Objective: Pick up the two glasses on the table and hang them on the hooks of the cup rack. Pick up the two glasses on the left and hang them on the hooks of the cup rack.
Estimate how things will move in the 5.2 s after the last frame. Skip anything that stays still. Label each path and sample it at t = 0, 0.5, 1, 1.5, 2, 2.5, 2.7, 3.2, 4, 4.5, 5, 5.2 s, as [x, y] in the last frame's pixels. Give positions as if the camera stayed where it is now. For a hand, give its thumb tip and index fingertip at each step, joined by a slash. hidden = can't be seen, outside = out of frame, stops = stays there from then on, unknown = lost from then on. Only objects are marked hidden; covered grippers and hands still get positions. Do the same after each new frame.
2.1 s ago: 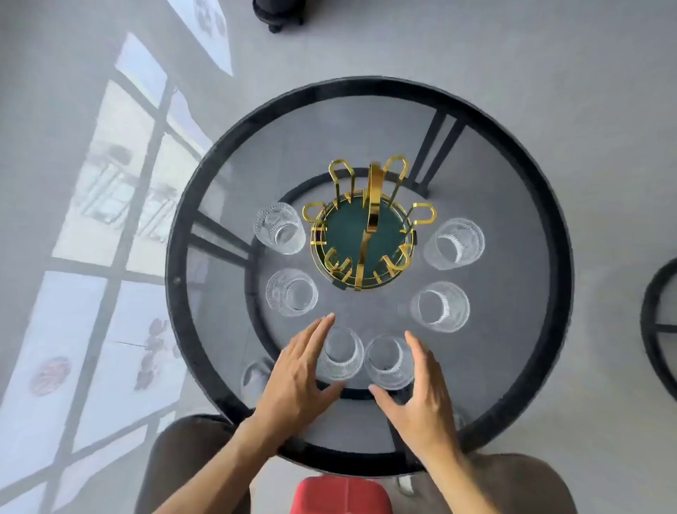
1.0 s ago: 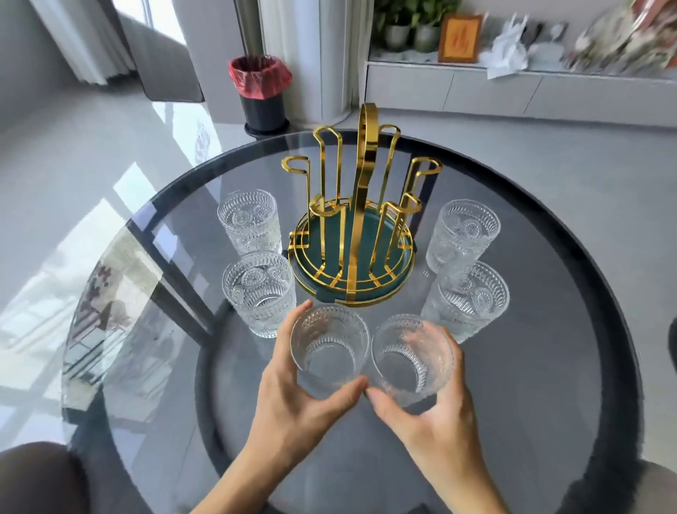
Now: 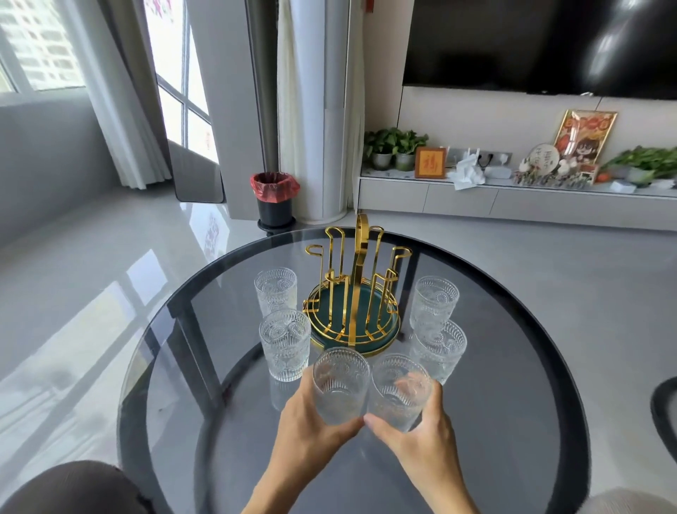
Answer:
clear ribbed glass: [341, 385] [303, 287] [327, 265] [339, 298] stops
clear ribbed glass: [399, 391] [423, 335] [434, 334] [435, 299] [401, 271] [383, 303] stops
clear ribbed glass: [286, 343] [286, 343] [286, 343] [286, 343] [286, 343] [286, 343] [286, 343] [286, 343] [267, 274] [298, 231] [319, 246] [325, 249]
left hand: [372, 420]/[339, 368] [320, 296]/[289, 256] [353, 266]/[326, 221] [363, 300]/[343, 255] [362, 301]/[340, 254] [361, 302]/[338, 255] [348, 304]/[313, 255] [316, 363]/[254, 321] [281, 272]/[258, 256] [319, 225]/[272, 205] [343, 248]/[318, 206] [347, 258]/[327, 225]
right hand: [366, 423]/[404, 376] [421, 335]/[424, 310] [445, 324]/[438, 316] [438, 284]/[463, 270] [380, 265]/[408, 229] [365, 297]/[379, 257] [374, 317]/[397, 272] [407, 364]/[483, 321] [405, 369]/[439, 339] [406, 372]/[436, 340] stops

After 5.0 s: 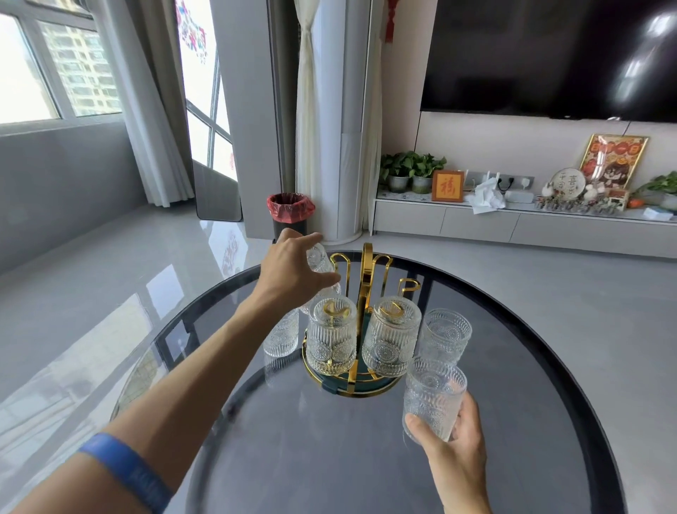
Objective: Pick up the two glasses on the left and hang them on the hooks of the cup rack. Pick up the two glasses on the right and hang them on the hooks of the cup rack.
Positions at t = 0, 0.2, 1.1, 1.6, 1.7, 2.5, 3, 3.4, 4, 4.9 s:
clear ribbed glass: [332, 334] [332, 334] [332, 334] [309, 330] [309, 324] [313, 286] [313, 286] [313, 286] [319, 292] [326, 264]
clear ribbed glass: [390, 335] [390, 335] [390, 335] [343, 349] [330, 343] [338, 341] [338, 341] [338, 341] [322, 329] [291, 288]
clear ribbed glass: [318, 276] [325, 278] [311, 284] [350, 290] [360, 291] [353, 282] [353, 282] [353, 282] [360, 284] [370, 287]
clear ribbed glass: [433, 399] [432, 398] [445, 383] [449, 342] [453, 338] [400, 323] [377, 356] [378, 360] [377, 367] [307, 352]
gold cup rack with green base: [360, 334] [360, 334] [362, 333] [364, 344] [363, 344] [362, 349] [362, 349] [362, 349] [369, 351] [346, 346]
left hand: [343, 278]/[320, 233] [348, 288]/[329, 253] [374, 263]/[368, 275] [366, 267]/[378, 260] [364, 267]/[376, 256] [357, 322]/[341, 283] [356, 323]/[342, 288] [357, 317]/[345, 285] [418, 270]/[398, 277] [368, 276]/[366, 254]
right hand: [408, 422]/[437, 384] [404, 421]/[438, 383] [413, 405]/[452, 366] [422, 363]/[470, 326] [428, 359]/[471, 322] [376, 323]/[406, 277] [353, 343]/[380, 296] [354, 356]/[381, 301] [447, 337]/[451, 330] [414, 342]/[450, 329]

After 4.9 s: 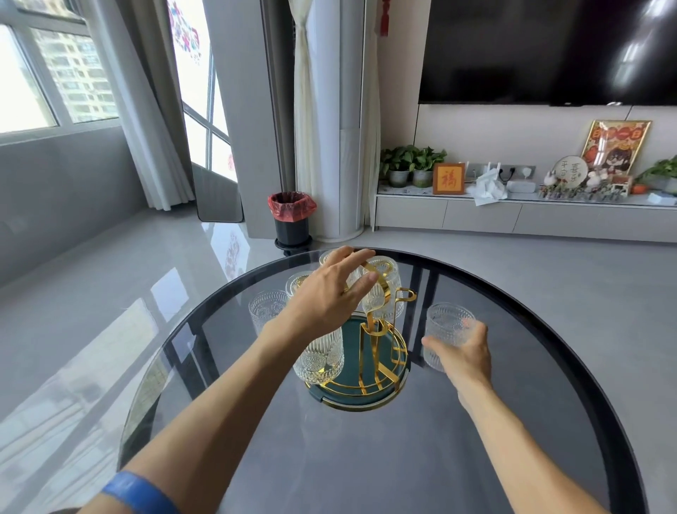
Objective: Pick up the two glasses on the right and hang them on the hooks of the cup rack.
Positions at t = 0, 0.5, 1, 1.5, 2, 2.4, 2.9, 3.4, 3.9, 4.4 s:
clear ribbed glass: [334, 262] [336, 278] stops
clear ribbed glass: [301, 287] [302, 291] [302, 296] [302, 296] [302, 296] [305, 290] [309, 284] [313, 278] [316, 273] [316, 273]
clear ribbed glass: [380, 284] [377, 283] [377, 283] [377, 283] [377, 283] [377, 283] [377, 283] [394, 296] [396, 287] [396, 287]
clear ribbed glass: [319, 351] [316, 346] [316, 346] [316, 346] [316, 346] [316, 346] [316, 346] [309, 350] [303, 346] [303, 346]
clear ribbed glass: [447, 335] [432, 345] [377, 332] [370, 354] [373, 355] [373, 355] [373, 355] [352, 357] [344, 357] [344, 357]
clear ribbed glass: [269, 312] [269, 312] [269, 312] [272, 321] [247, 247] [376, 253] [480, 286] [454, 302] [402, 335] [393, 345]
left hand: [377, 272]/[374, 250] [322, 253]/[319, 243] [267, 324]/[258, 302] [290, 327]/[257, 288] [269, 251]/[228, 223] [389, 263]/[355, 219] [393, 264]/[365, 250] [383, 293]/[373, 275] [380, 295]/[379, 275] [385, 292]/[383, 261]
right hand: [425, 337]/[460, 322] [406, 374]/[426, 317] [353, 343]/[373, 279] [353, 347]/[377, 342] [355, 301]/[362, 295] [420, 238]/[405, 245] [508, 254]/[504, 274] [451, 274]/[492, 269] [377, 336]/[395, 303] [375, 346]/[384, 314]

